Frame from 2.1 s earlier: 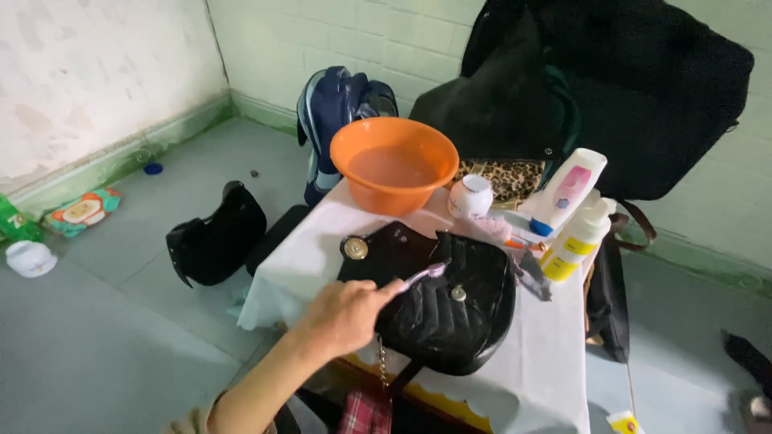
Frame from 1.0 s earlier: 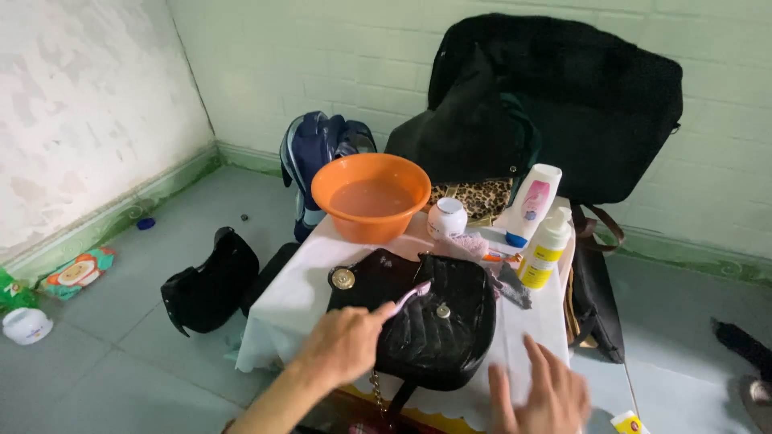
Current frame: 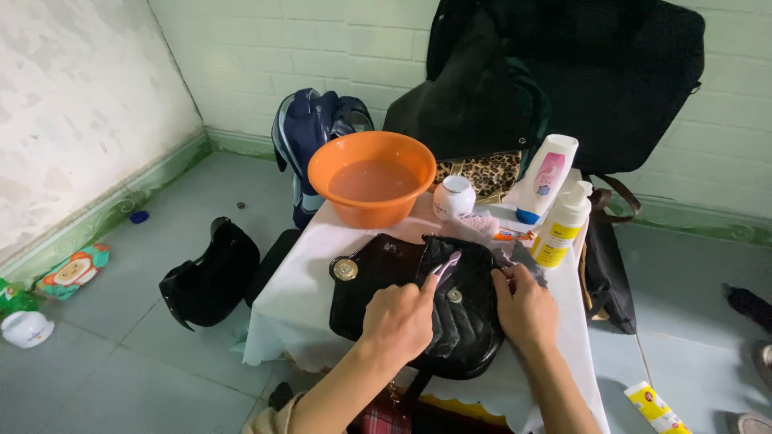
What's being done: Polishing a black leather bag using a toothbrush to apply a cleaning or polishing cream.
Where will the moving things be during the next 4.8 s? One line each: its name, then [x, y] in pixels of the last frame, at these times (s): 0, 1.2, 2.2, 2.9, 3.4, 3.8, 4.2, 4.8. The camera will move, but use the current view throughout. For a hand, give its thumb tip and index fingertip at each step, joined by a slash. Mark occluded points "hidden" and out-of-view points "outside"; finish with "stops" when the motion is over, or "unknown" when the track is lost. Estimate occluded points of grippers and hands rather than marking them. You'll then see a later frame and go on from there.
pink toothbrush: [440, 270] [442, 283] [440, 283] [445, 285] [420, 284] [419, 272] [429, 255] [421, 255]
left hand: [422, 303]/[431, 276] [444, 327]/[431, 309] [439, 315]/[430, 309] [430, 328]/[426, 313] [377, 305]/[406, 287] [385, 293]/[405, 279] [390, 293]/[414, 263] [386, 292]/[404, 262]

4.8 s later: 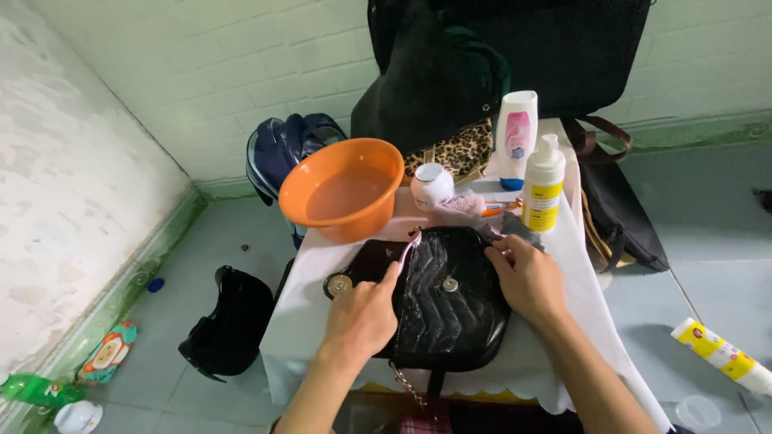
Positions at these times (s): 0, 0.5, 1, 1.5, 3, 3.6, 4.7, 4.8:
pink toothbrush: [405, 253] [396, 279] [391, 306] [392, 320] [398, 336] [393, 307] [394, 356] [393, 369]
left hand: [379, 299]/[392, 265] [373, 333]/[387, 292] [364, 368]/[380, 319] [370, 394]/[380, 333] [405, 396]/[387, 352] [392, 361]/[383, 322] [384, 424]/[385, 374] [410, 426]/[386, 395]

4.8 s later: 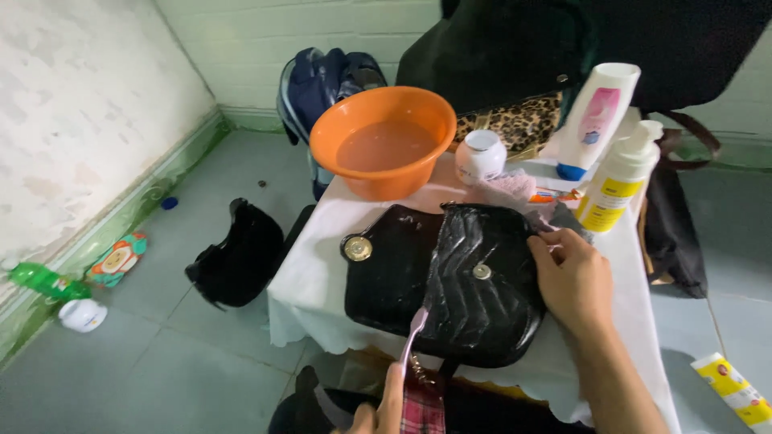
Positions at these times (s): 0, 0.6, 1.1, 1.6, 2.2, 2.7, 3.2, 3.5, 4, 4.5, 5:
pink toothbrush: [410, 342] [420, 330] [413, 329] [425, 340] [440, 337] [420, 351] [413, 355] [429, 297] [427, 293] [429, 275] [433, 279]
left hand: [418, 404]/[399, 368] [408, 389]/[408, 343] [396, 407]/[400, 349] [408, 407]/[413, 353] [429, 402]/[430, 346] [401, 406]/[405, 373] [407, 401]/[408, 350] [416, 364]/[413, 314] [410, 366]/[412, 313] [417, 338]/[415, 292] [428, 333]/[420, 295]

